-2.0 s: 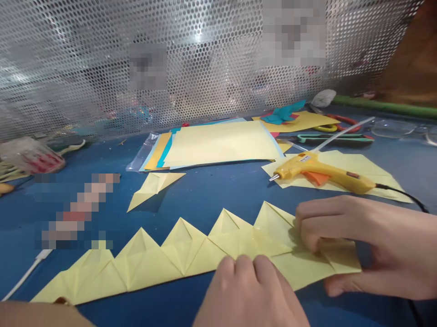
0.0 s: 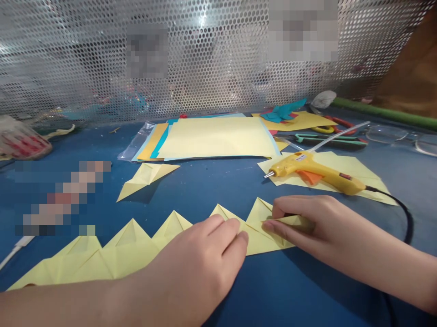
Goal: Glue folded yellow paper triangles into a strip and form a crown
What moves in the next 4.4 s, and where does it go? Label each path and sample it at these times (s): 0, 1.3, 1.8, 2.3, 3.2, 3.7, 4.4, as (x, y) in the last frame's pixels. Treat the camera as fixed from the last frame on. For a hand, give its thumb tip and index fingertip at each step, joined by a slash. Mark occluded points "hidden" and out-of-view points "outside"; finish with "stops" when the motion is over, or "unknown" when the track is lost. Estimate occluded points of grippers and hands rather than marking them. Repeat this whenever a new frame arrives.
long zigzag strip of folded yellow paper triangles: (167, 236) (163, 245) (162, 245) (164, 253) (150, 255) (172, 240) (140, 215)
single folded yellow paper triangle: (146, 177) (146, 177) (146, 177) (153, 171) (263, 213) (292, 149) (318, 150)
left hand: (220, 246)/(242, 249) (232, 262)/(247, 234) (260, 321)/(239, 240) (157, 177)/(152, 171) (262, 248)/(252, 219) (220, 258)/(237, 229) (199, 232)/(225, 218)
right hand: (264, 217)/(284, 234) (280, 236)/(251, 248) (285, 247)/(253, 252) (277, 213)/(256, 215) (285, 218)/(274, 222) (305, 174)/(308, 166) (324, 171)/(335, 165)

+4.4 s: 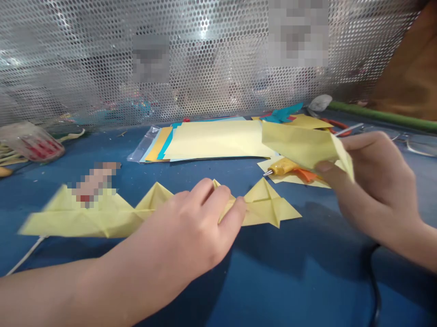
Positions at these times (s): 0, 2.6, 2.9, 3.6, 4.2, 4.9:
long zigzag strip of folded yellow paper triangles: (156, 205) (151, 215) (152, 213) (146, 214) (145, 227) (146, 226)
single folded yellow paper triangle: (307, 148) (286, 233) (287, 231) (286, 235) (280, 239) (279, 237)
left hand: (207, 220)/(229, 209) (203, 234)/(221, 226) (228, 231)/(243, 216) (223, 247)/(233, 228) (233, 264)/(229, 246) (232, 258)/(230, 243)
right hand: (314, 166)/(322, 161) (291, 226)/(281, 239) (294, 225)/(282, 234) (280, 225)/(280, 244) (281, 226)/(273, 249) (284, 224)/(282, 243)

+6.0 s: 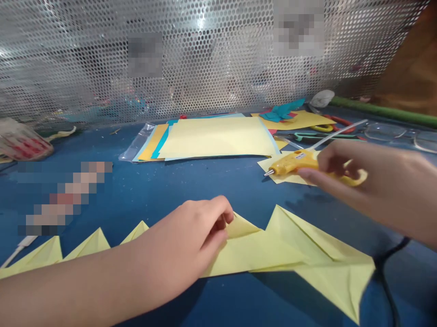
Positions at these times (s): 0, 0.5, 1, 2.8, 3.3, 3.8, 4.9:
long zigzag strip of folded yellow paper triangles: (137, 240) (153, 272) (154, 261) stops
yellow hot glue gun: (306, 163) (312, 160) (319, 157) hidden hidden (319, 216) (299, 214)
left hand: (224, 230)/(221, 237) (235, 233)/(231, 223) (221, 234)/(223, 228) stops

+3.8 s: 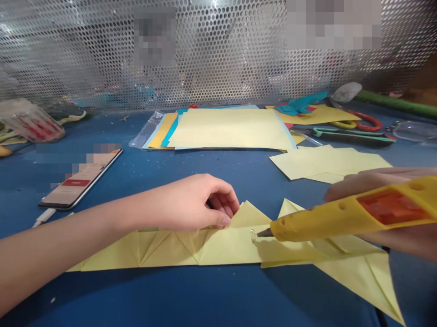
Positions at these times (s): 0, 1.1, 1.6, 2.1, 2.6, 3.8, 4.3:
yellow hot glue gun: (352, 214) (329, 211) (316, 212) (334, 214) (334, 207) (334, 199) (333, 212)
right hand: (332, 216)/(328, 202) (313, 215)/(300, 201) (307, 211)/(303, 205) (315, 214)/(308, 199) (318, 212)/(310, 208) (320, 207)/(318, 201) (315, 210)/(310, 209)

